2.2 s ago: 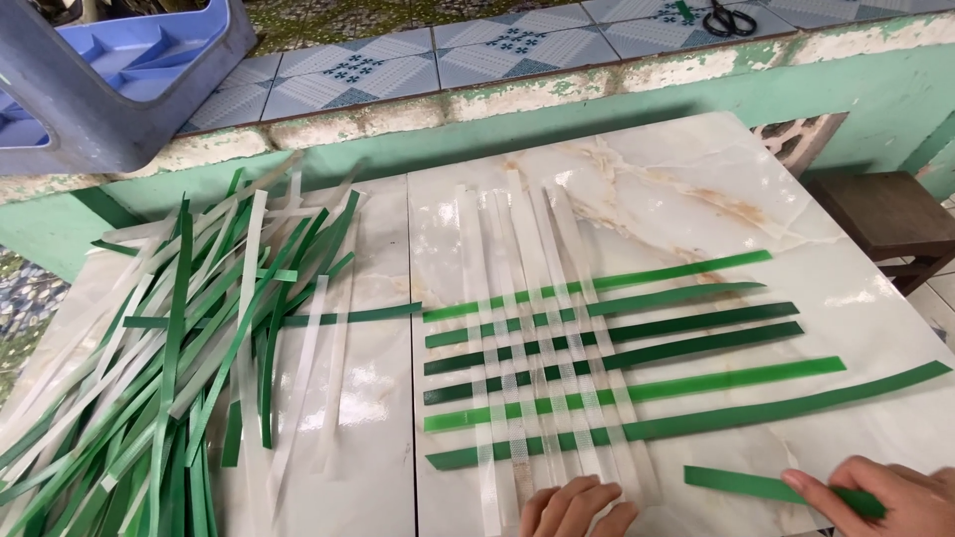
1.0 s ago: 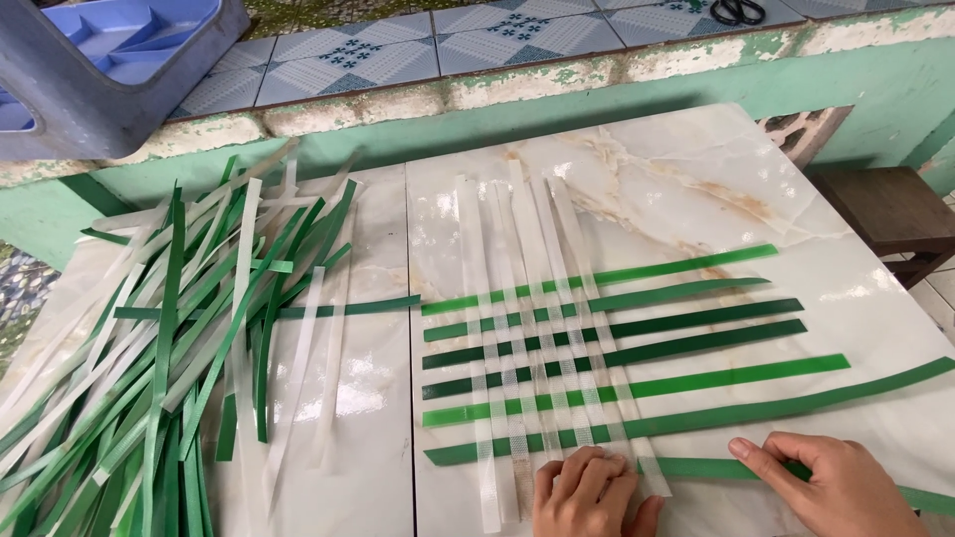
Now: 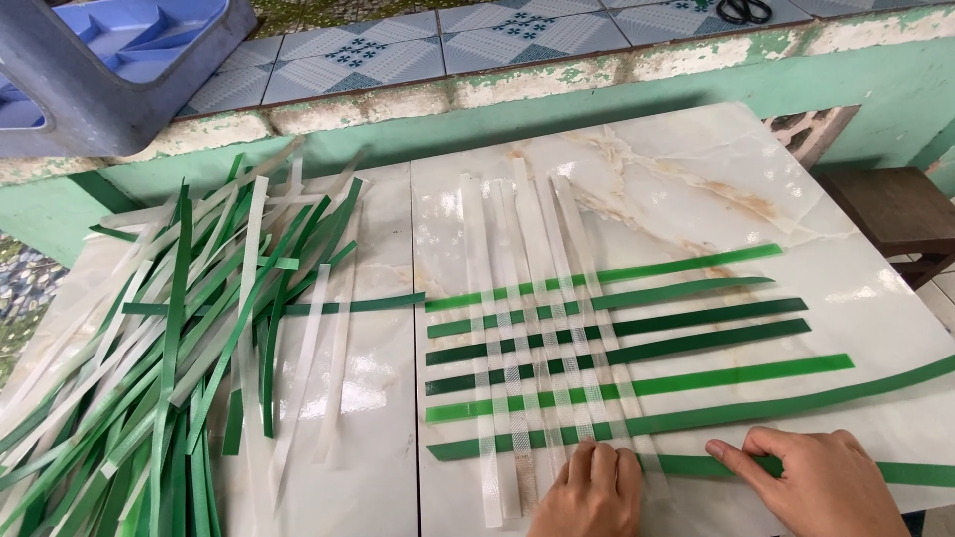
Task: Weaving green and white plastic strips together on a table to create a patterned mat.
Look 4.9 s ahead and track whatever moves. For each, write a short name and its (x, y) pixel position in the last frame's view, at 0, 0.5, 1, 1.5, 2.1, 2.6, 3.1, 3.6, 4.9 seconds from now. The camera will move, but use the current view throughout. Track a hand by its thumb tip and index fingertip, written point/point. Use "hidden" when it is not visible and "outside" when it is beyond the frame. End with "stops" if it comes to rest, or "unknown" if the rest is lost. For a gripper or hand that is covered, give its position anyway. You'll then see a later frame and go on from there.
long green plastic strip: (776, 467) (778, 467) (771, 472) (769, 466) (756, 465) (754, 469) (752, 471) (754, 460) (744, 451)
left hand: (615, 460)/(617, 461) (610, 483)/(602, 499) (617, 492)/(601, 496) (628, 521)/(613, 461) (572, 495)/(587, 449) (575, 479)/(582, 468) (581, 490)/(570, 480) (585, 515)/(568, 469) (547, 527)/(553, 444)
right hand: (714, 450)/(768, 482) (712, 451)/(765, 487) (694, 457)/(749, 489) (672, 453)/(721, 477) (676, 451)/(730, 476) (684, 453)/(735, 484) (673, 450)/(705, 464) (663, 448)/(672, 450) (677, 472)/(662, 454)

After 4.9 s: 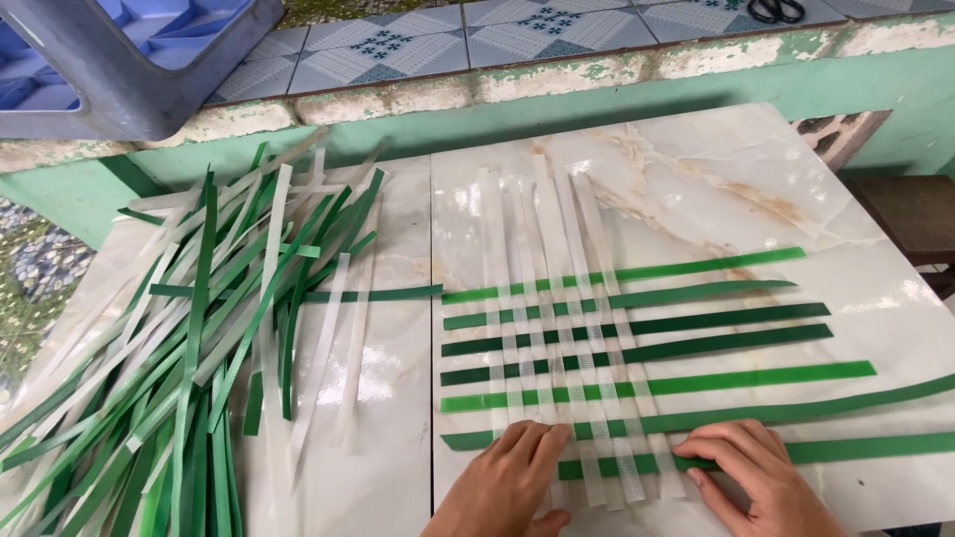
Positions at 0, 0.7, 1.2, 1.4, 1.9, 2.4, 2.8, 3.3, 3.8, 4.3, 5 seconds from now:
long green plastic strip: (761, 455) (750, 459) (754, 465) (750, 459) (746, 464) (743, 461) (736, 461) (741, 464) (741, 466) (738, 464) (740, 455)
left hand: (559, 521)/(568, 440) (554, 497)/(555, 465) (557, 500)/(550, 468) (558, 503)/(548, 464) (559, 512)/(551, 460) (532, 524)/(529, 436) (517, 515)/(535, 450) (533, 492)/(534, 479) (514, 489)/(524, 488) (517, 486)/(520, 478) (517, 490)/(513, 478)

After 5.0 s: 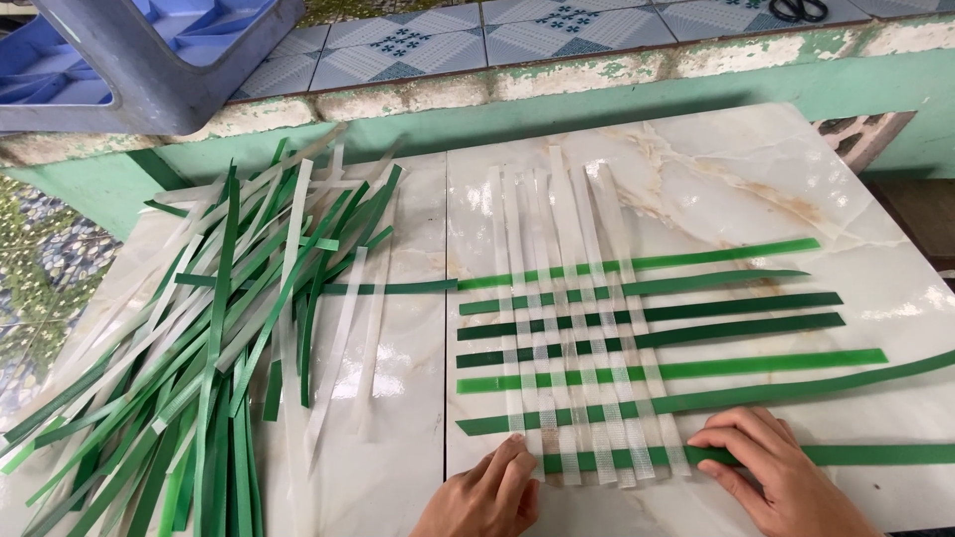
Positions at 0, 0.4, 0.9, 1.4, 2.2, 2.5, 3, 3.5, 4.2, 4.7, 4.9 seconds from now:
left hand: (529, 481)/(526, 469) (528, 476)/(530, 464) (527, 473)/(531, 466) (539, 486)/(527, 449) (520, 426)/(512, 377) (514, 420)/(510, 378) (517, 416)/(508, 376) (515, 403)/(507, 373) (536, 442)/(522, 379) (519, 435)/(519, 385) (521, 438)/(520, 390)
right hand: (703, 467)/(690, 450) (706, 463)/(692, 451) (708, 464)/(694, 452) (697, 471)/(686, 450) (655, 449)/(651, 385) (587, 444)/(595, 360) stops

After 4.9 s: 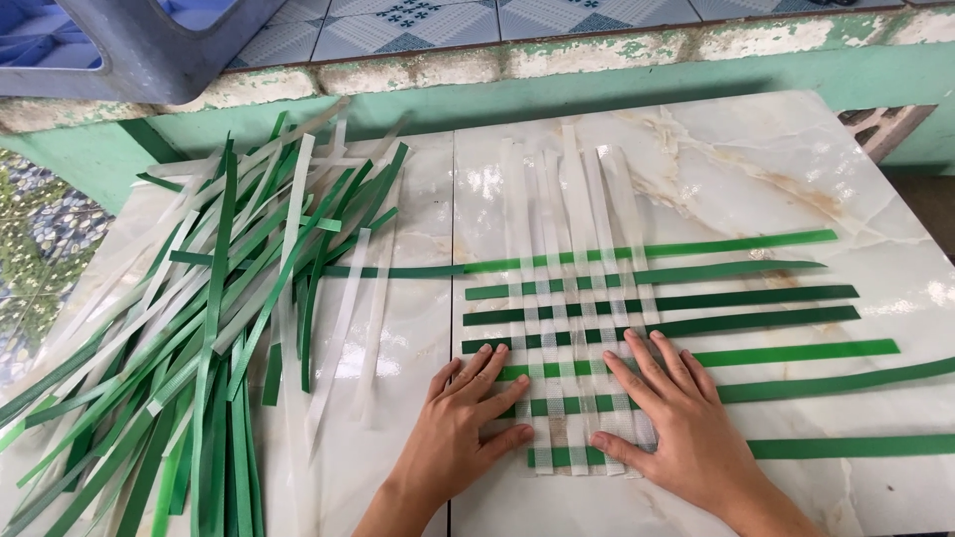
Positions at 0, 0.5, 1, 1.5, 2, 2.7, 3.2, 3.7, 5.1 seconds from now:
long green plastic strip: (754, 449) (754, 449) (754, 449) (754, 449) (739, 455) (742, 444) (735, 442) (732, 437) (716, 436)
right hand: (595, 438)/(607, 353) (593, 439)/(606, 352) (594, 440)/(606, 352) (737, 450)/(724, 428) (722, 474)/(705, 433) (714, 465)/(705, 435) (758, 460)/(743, 429) (717, 459)/(703, 426) (755, 455)/(741, 418)

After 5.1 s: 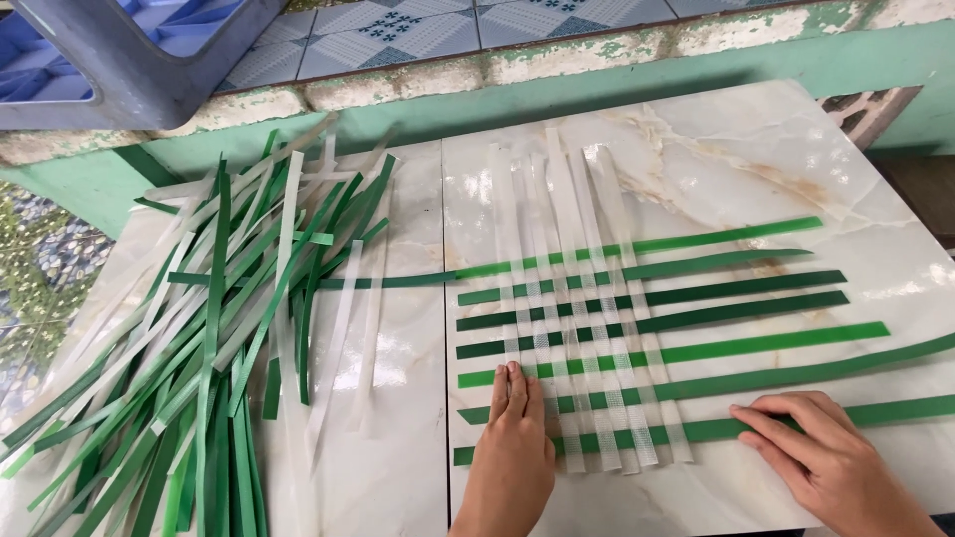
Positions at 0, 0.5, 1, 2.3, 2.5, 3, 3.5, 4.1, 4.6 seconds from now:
long green plastic strip: (709, 430) (709, 429) (704, 422) (705, 420) (703, 418) (720, 415) (746, 415) (737, 413) (737, 413)
woven green and white strip mat: (609, 304) (609, 304) (609, 304) (608, 302) (606, 302) (624, 300) (643, 301) stops
left hand: (542, 434)/(534, 377) (490, 462)/(531, 392) (498, 447)/(530, 390) (484, 408)/(503, 360) (482, 408)/(480, 352) (510, 405)/(500, 374) (537, 410)/(533, 406) (531, 414)/(524, 406) (533, 423)/(528, 400)
right hand: (748, 447)/(733, 411) (698, 443)/(674, 365) (693, 438)/(672, 379) (687, 399)/(662, 317) (684, 399)/(665, 333) (696, 411)/(686, 362) (608, 393)/(621, 331) (559, 374)/(562, 319) (547, 378)/(568, 319)

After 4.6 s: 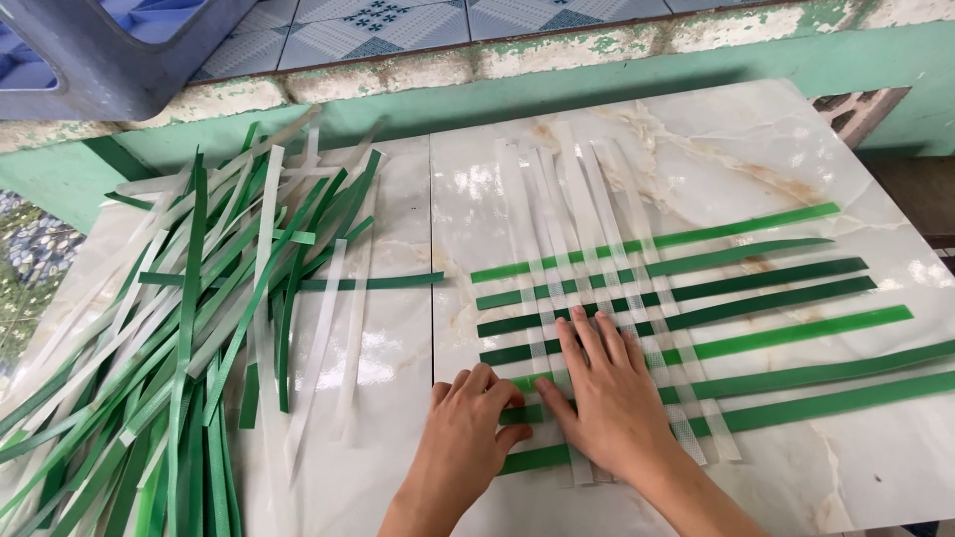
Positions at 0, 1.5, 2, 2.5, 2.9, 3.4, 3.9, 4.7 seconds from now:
long green plastic strip: (734, 421) (734, 421) (728, 424) (728, 430) (730, 430) (727, 429) (732, 448) (732, 448)
left hand: (523, 430)/(518, 407) (516, 422)/(502, 419) (544, 474)/(533, 449) (541, 465)/(534, 449) (550, 466)/(540, 450) (555, 465)/(547, 441) (580, 471)/(519, 377) (575, 457)/(523, 386)
right hand: (538, 384)/(560, 322) (538, 384)/(561, 323) (538, 386)/(560, 322) (538, 387)/(560, 322) (538, 387)/(560, 323) (544, 383)/(558, 323) (535, 387)/(547, 331) (663, 356)/(632, 339)

